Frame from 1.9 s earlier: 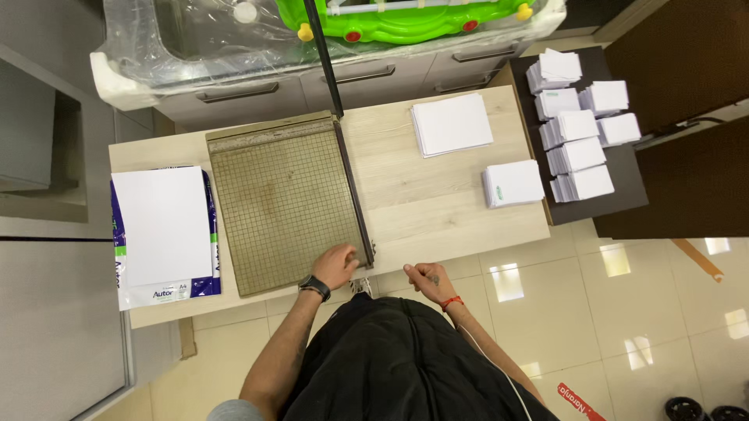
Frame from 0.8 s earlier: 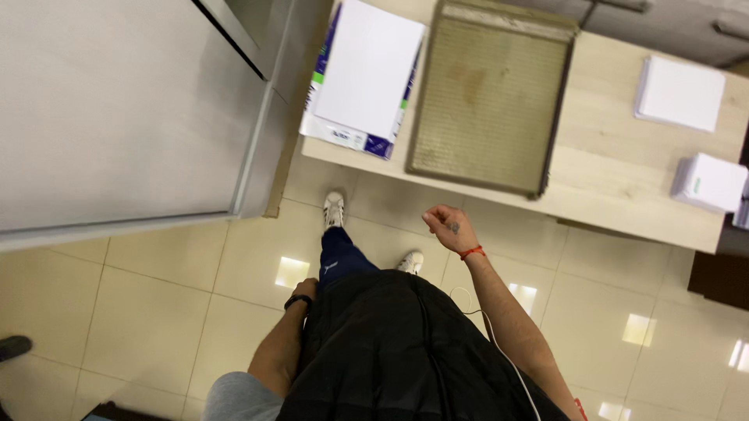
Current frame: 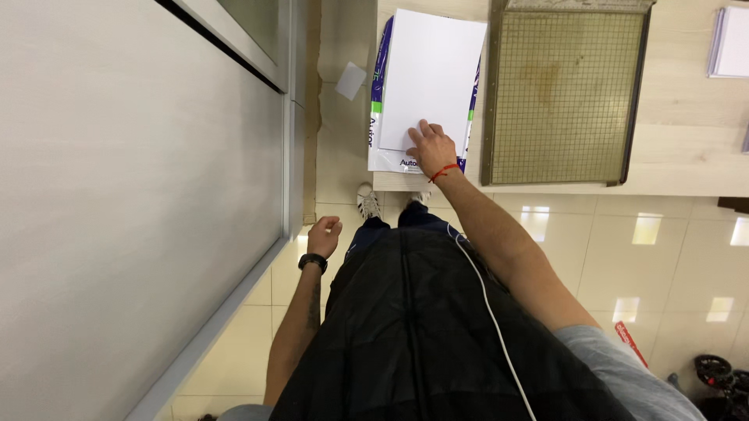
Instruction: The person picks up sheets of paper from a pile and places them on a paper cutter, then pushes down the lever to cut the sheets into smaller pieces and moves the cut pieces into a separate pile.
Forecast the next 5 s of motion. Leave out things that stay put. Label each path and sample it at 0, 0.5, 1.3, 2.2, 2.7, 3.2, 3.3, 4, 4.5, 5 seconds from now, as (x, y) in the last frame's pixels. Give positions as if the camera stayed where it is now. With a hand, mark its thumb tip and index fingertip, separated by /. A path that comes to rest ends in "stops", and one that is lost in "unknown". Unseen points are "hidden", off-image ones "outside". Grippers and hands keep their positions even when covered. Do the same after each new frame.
white paper sheets: (431, 80) (429, 79) (429, 76) (432, 71) (432, 72) (430, 70) (431, 70) (437, 59) (564, 126) (623, 121)
left hand: (343, 221)/(340, 216) (360, 177)/(361, 170) (385, 167)/(375, 141) (402, 155)/(401, 126) (396, 161)/(390, 129) (389, 156)/(369, 128) (394, 157)/(381, 131) (403, 155)/(398, 130) (435, 119)/(406, 72) (494, 114)/(502, 110)
right hand: (406, 151)/(408, 129) (402, 154)/(408, 130) (399, 154)/(413, 126) (402, 148)/(413, 129) (398, 150)/(415, 125) (406, 142)/(416, 127) (410, 140)/(416, 128) (436, 116)/(427, 102) (574, 134)/(570, 122) (637, 122)/(640, 114)

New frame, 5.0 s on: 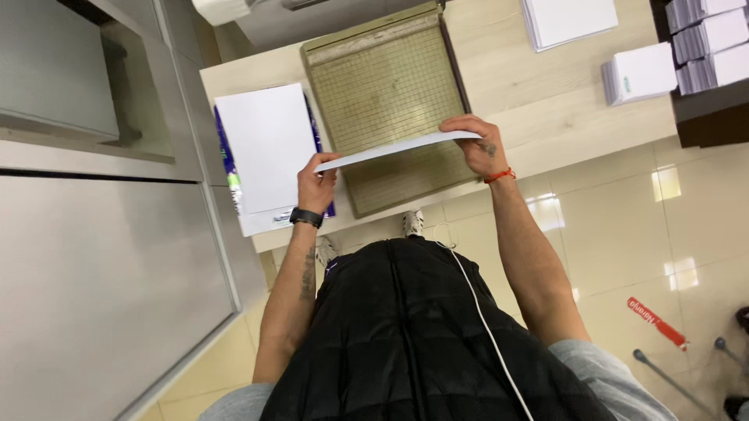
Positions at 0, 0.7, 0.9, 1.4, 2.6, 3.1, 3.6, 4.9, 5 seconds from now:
white paper sheets: (396, 147) (402, 147) (383, 147) (438, 137) (446, 86) (445, 85) (446, 84) (447, 74) (441, 79)
left hand: (335, 162)/(340, 157) (349, 166)/(347, 162) (336, 169)/(332, 171) (402, 140)/(393, 143) (400, 92)/(379, 81) (401, 87)/(381, 72) (419, 94)/(399, 69) (438, 75)/(434, 55) (441, 81)/(440, 60)
right hand: (448, 133)/(440, 127) (460, 104)/(456, 95) (472, 108)/(471, 94) (488, 124)/(486, 127) (485, 74)/(485, 82) (485, 79)/(487, 87) (499, 58)/(503, 49) unknown

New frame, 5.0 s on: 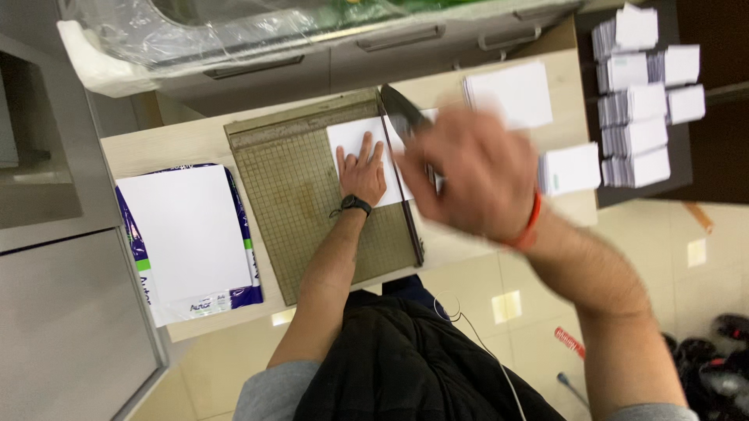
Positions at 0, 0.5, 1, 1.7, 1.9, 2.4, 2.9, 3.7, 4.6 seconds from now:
white paper sheets: (380, 158) (386, 162) (382, 159) (385, 159) (389, 160) (373, 159) (370, 158) (362, 152) (371, 148)
black paper cutter lever: (415, 131) (414, 209) (412, 212) (420, 211) (428, 207) (413, 186) (419, 193) outside outside
left hand: (380, 160)/(380, 139) (383, 165)/(374, 142) (382, 162)/(372, 139) (384, 162)/(373, 139) (388, 162)/(377, 139) (393, 164)/(383, 142) (390, 161)/(381, 138) (387, 153)/(375, 131) (388, 144)/(374, 119)
right hand: (403, 145)/(412, 145) (422, 284)/(437, 275) (420, 279)/(435, 275) (439, 282)/(457, 263) (460, 300)/(469, 281) (427, 280)/(437, 273) (440, 304)/(451, 278) outside outside

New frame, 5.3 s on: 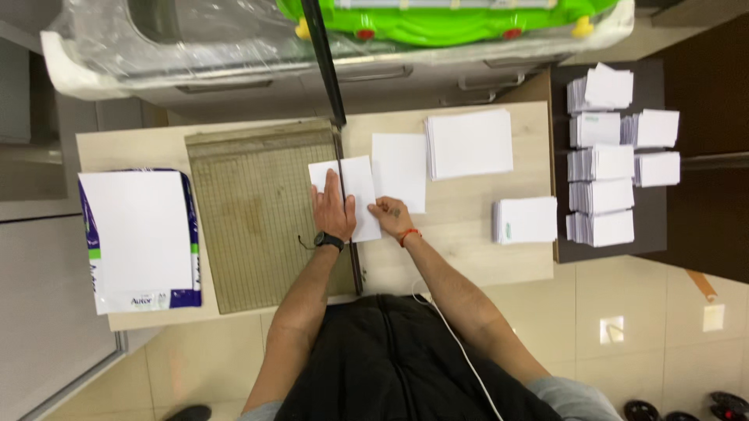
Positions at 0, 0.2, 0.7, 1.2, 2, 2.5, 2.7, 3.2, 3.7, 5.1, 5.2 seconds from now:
white paper sheets: (349, 199) (376, 187) (391, 168) (384, 174) stops
left hand: (351, 192)/(334, 168) (348, 197)/(321, 176) (348, 225)/(320, 205) (350, 224)/(325, 203) (340, 224)/(330, 204) (264, 292)/(270, 280) (225, 321)/(228, 306) (178, 333)/(183, 320) (171, 325)/(177, 312) (172, 265)/(169, 259) (173, 265)/(170, 258)
right hand: (368, 203)/(370, 204) (397, 192)/(400, 193) (410, 182)/(422, 174) (397, 205)/(398, 184) (357, 249)/(355, 245) (284, 285)/(291, 286) (229, 297)/(235, 296) (203, 266)/(195, 251) (206, 265)/(202, 250) (211, 261)/(213, 254) (208, 264)/(210, 256)

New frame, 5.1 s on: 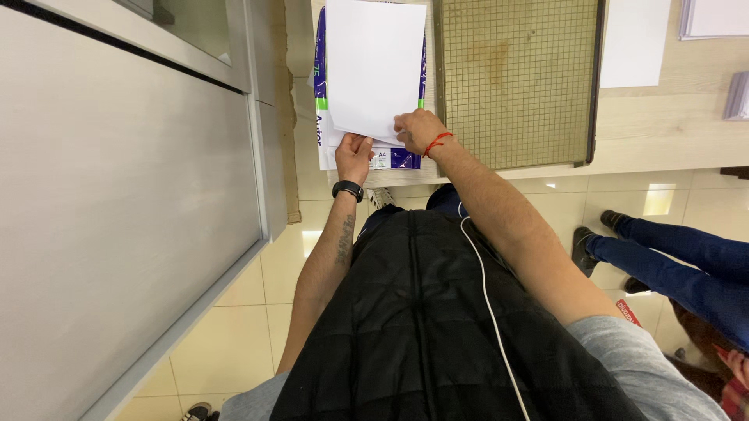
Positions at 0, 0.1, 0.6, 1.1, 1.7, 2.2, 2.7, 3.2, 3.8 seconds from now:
white paper sheets: (374, 70) (375, 70) (375, 69) (374, 70) (376, 71) (375, 71) (372, 70) (372, 68) (410, 50)
right hand: (398, 139)/(398, 133) (397, 141)/(398, 133) (398, 143)/(398, 133) (395, 146)/(395, 136) (394, 150)/(398, 139) (395, 147)/(398, 137) (396, 140)/(398, 139) (384, 146)/(385, 127) (449, 95)/(431, 82)

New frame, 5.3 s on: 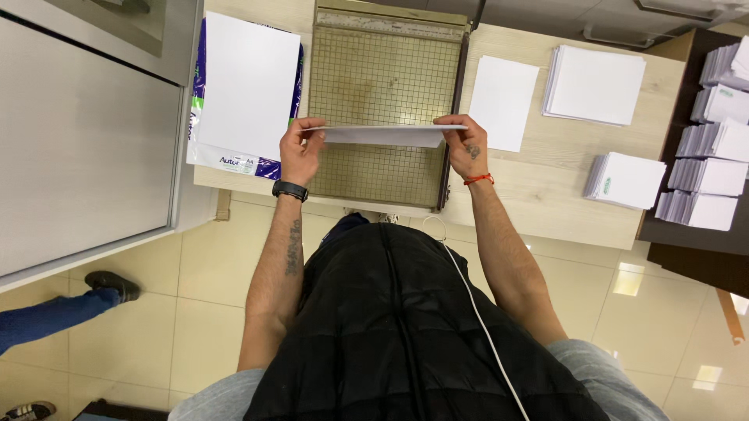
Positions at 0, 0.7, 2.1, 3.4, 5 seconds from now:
white paper sheets: (384, 134) (367, 126) (462, 107) (460, 104) (462, 96)
black paper cutter lever: (480, 13) (480, 13) (480, 13) (480, 13) outside
left hand: (321, 127)/(322, 120) (321, 125)/(315, 127) (409, 94)/(398, 73) (411, 93)/(401, 63) (447, 91)/(447, 62)
right hand: (446, 121)/(437, 117) (468, 149)/(471, 144) (508, 111)/(504, 119) (507, 110)/(503, 115) outside

